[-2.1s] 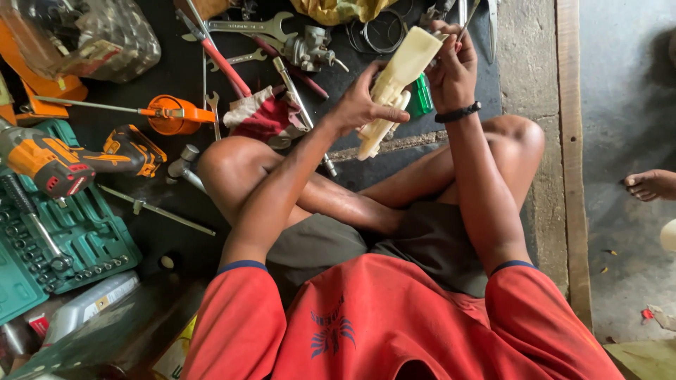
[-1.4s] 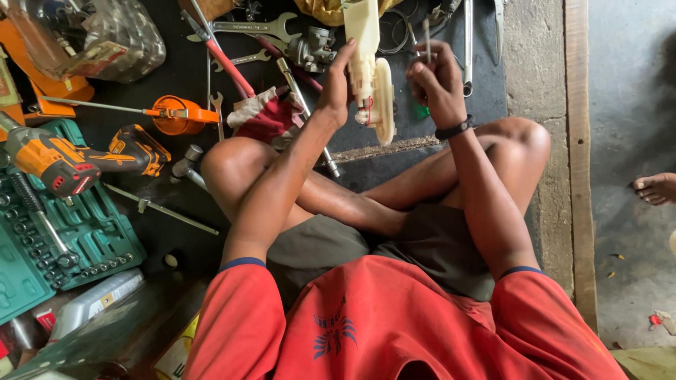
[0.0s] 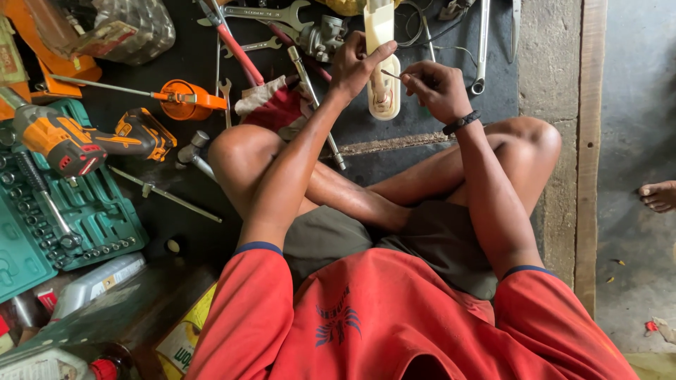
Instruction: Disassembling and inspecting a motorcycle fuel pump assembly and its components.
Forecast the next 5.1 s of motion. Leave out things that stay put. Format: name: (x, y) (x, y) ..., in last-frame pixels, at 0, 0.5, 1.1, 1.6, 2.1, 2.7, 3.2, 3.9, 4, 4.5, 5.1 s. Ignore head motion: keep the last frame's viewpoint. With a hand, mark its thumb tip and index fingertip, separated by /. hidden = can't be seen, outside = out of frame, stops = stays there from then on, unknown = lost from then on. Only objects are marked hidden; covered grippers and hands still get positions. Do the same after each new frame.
cream plastic fuel pump assembly: (381, 55) (383, 58) (384, 60) (394, 54) (392, 65) (385, 47) (387, 62) (380, 57) (380, 55) (372, 60) (374, 59)
thin metal pick tool: (394, 76) (362, 146) hidden hidden hidden hidden hidden (362, 137) (366, 128) (389, 80) (384, 83)
red and white rag: (274, 106) (274, 106) (269, 110) (399, 134) (315, 131) (371, 80) (308, 164) (359, 145) (366, 147) (374, 146) (374, 146)
left hand: (392, 48)/(377, 50) (395, 48)/(377, 50) (400, 57)/(378, 47) (411, 58)/(388, 51) (409, 63)/(376, 51) (405, 62)/(378, 47) (406, 53)/(375, 51) (386, 50)/(374, 35) (385, 48)/(374, 35) (381, 45)/(378, 38) (389, 56)/(386, 51)
right hand: (405, 76)/(403, 74) (373, 157)/(369, 150) (310, 134)/(307, 124) (400, 132)/(392, 124) (308, 173)/(303, 153) (364, 105)/(365, 81) (306, 195)/(303, 185) (358, 152)/(355, 135) (360, 148)/(359, 120) (398, 92)/(396, 78) (391, 91)/(389, 80)

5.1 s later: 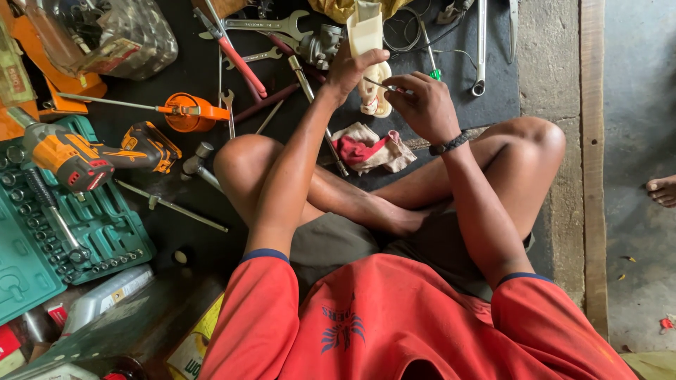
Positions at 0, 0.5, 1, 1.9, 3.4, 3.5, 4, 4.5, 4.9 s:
cream plastic fuel pump assembly: (370, 60) (370, 61) (369, 63) (371, 64) (363, 70) (363, 70) (365, 78) (364, 83) (365, 84)
left hand: (385, 57)/(382, 52) (385, 50)/(385, 48) (380, 46)/(380, 50) (368, 41)/(377, 42) (368, 32)/(363, 48) (366, 32)/(359, 49) (373, 34)/(357, 57) (372, 38)/(337, 44) (372, 37)/(331, 41)

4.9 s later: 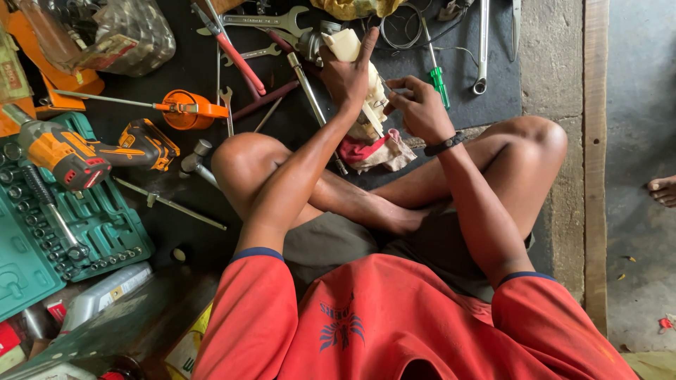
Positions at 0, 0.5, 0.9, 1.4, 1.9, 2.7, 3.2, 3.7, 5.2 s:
cream plastic fuel pump assembly: (367, 82) (367, 84) (367, 83) (368, 83) (369, 83) (365, 86) (362, 82) (358, 82) (374, 94)
thin metal pick tool: (388, 88) (388, 87) (387, 85) (388, 87) (388, 85) (396, 94) (388, 95) (382, 101) (381, 117)
left hand: (374, 36)/(333, 39) (379, 40)/(337, 40) (383, 44)/(346, 48) (384, 44)/(348, 46) (384, 44)/(350, 44) (367, 32)/(370, 52) (364, 35)/(359, 52) (350, 41)/(354, 42) (388, 61)/(387, 63)
right hand: (392, 94)/(388, 85) (392, 93)/(387, 84) (396, 93)/(390, 83) (394, 94)/(388, 83) (398, 104)/(392, 78) (403, 105)/(398, 90) (393, 104)/(390, 96) (391, 110)/(380, 97) (393, 123)/(390, 118)

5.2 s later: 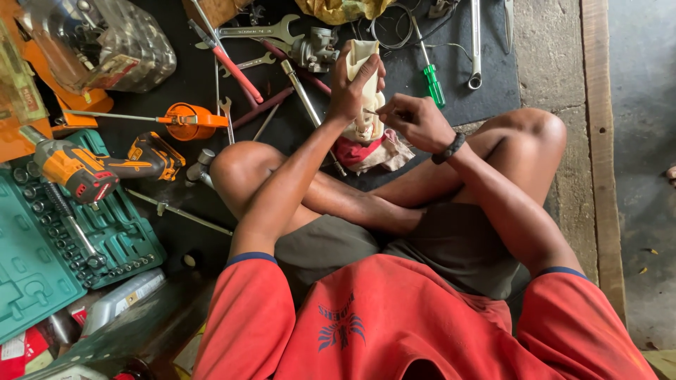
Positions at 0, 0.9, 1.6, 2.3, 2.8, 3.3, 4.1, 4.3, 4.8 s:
cream plastic fuel pump assembly: (364, 91) (363, 81) (351, 84) (347, 81) (349, 80) (349, 81) (354, 78) stops
thin metal pick tool: (374, 113) (384, 99) (382, 90) (373, 106) (373, 104) (373, 103) (373, 108) (373, 111) (388, 91)
left hand: (376, 57)/(375, 59) (368, 57)/(365, 32) (344, 37)/(352, 40) (319, 39)/(337, 44) (322, 39)/(332, 36) (325, 39)/(336, 36) (349, 35)/(348, 39) (358, 39)/(356, 42) (326, 30)/(343, 28)
right hand: (385, 118)/(382, 114) (392, 103)/(393, 101) (390, 106)/(385, 91) (376, 115)/(370, 97) (376, 112)/(369, 98) (379, 111)/(370, 99) (376, 113)/(371, 98) (378, 118)/(373, 103) (390, 102)/(386, 84)

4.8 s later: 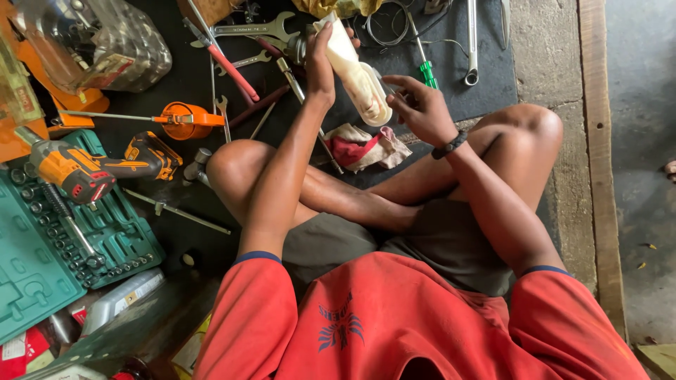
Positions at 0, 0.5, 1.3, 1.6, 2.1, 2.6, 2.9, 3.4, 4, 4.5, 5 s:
thin metal pick tool: (387, 87) (371, 97) (363, 108) (363, 108) (362, 108) (363, 108) (360, 106) (361, 106) (361, 105) (363, 109) (368, 106)
left hand: (323, 25)/(341, 22) (334, 26)/(352, 36) (342, 32)/(347, 41) (341, 32)/(344, 40) (336, 34)/(343, 41) (335, 33)/(343, 42) (326, 32)/(334, 34) (322, 36)/(333, 37) (324, 36)/(335, 36) (317, 39)/(331, 38) (317, 23)/(331, 26)
right hand: (389, 99)/(384, 80) (382, 107)/(376, 97) (372, 118)/(365, 108) (373, 117)/(366, 106) (371, 120)/(367, 109) (371, 120)/(367, 109) (368, 120)/(366, 109) (371, 116)/(365, 105) (370, 113)/(365, 101) (367, 115)/(365, 105) (408, 82)/(406, 69)

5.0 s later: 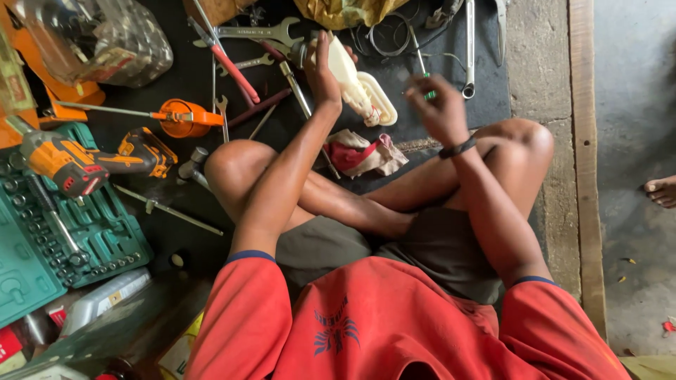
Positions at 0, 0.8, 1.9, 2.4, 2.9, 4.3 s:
cream plastic fuel pump assembly: (354, 82) (346, 89) (346, 90) (346, 91) (350, 91) (344, 92)
left hand: (321, 37)/(333, 40) (297, 36)/(324, 44) (317, 32)/(320, 60) (318, 29)/(320, 61) (349, 49)/(331, 51) (327, 56)/(309, 59)
right hand: (405, 97)/(404, 84) (391, 119)/(374, 101) (380, 122)/(371, 108) (378, 121)/(372, 106) (378, 120)/(372, 105) (364, 117)/(365, 106)

